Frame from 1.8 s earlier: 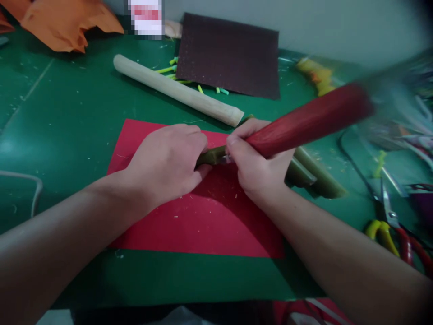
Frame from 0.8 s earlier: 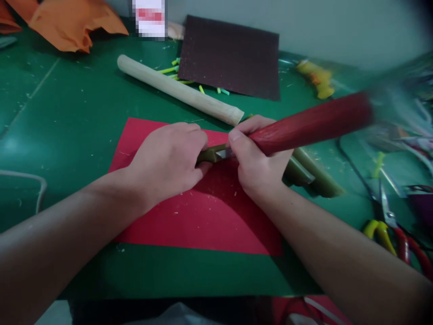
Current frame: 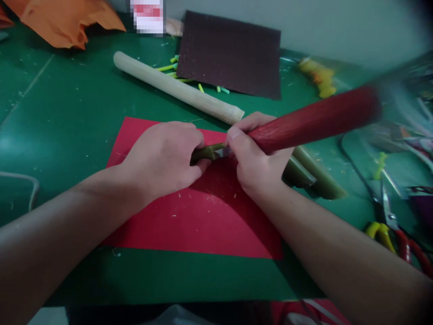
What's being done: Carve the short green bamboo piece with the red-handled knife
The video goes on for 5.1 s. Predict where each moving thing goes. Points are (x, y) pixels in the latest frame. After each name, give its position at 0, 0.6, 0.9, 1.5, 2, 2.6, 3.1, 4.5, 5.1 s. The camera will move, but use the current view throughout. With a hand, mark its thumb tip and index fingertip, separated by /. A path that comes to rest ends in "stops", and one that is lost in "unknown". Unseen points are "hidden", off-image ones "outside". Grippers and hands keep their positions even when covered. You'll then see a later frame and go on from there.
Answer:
red-handled carving knife: (294, 127) (283, 132) (293, 131) (291, 132) (288, 131) (278, 133) (266, 135) stops
right hand: (229, 128)/(232, 145) (219, 135)/(230, 152) (226, 130)/(232, 148) (226, 136)/(231, 152) (224, 138)/(229, 152) (224, 137)/(229, 150) (224, 141)/(227, 151) (223, 137)/(227, 144) (222, 138)/(226, 143)

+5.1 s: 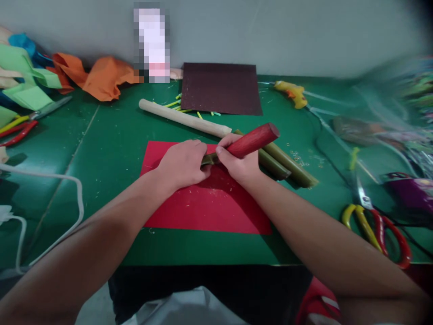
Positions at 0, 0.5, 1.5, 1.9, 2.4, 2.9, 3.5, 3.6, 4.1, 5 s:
red-handled carving knife: (245, 144) (245, 145) (248, 143) (250, 142) (256, 141) (256, 141) (254, 144) (259, 142) stops
right hand: (216, 150)/(220, 153) (217, 149)/(220, 155) (220, 144)/(222, 151) stops

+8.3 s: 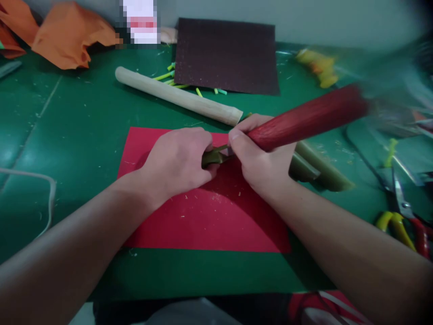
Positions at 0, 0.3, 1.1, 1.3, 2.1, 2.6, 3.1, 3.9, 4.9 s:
red-handled carving knife: (291, 125) (294, 125) (295, 125) (294, 127) (295, 124) (303, 128) (299, 124) (299, 121) (301, 125)

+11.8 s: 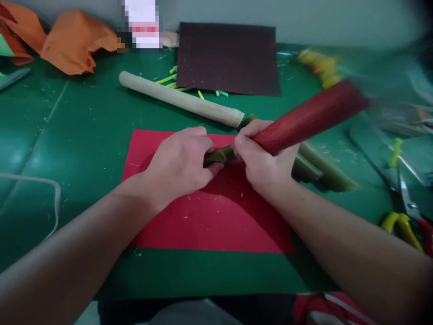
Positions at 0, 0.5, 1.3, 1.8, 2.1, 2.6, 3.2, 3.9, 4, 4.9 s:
red-handled carving knife: (294, 126) (297, 125) (291, 125) (291, 125) (295, 125) (289, 119) (289, 114) (295, 117) (293, 121) (293, 123)
right hand: (235, 134)/(242, 146) (235, 131)/(241, 144) (232, 137)/(242, 147) (235, 135)/(242, 146) (232, 127)/(239, 142) (226, 123)/(236, 138) (228, 130)/(236, 141) (231, 135)/(238, 148) stops

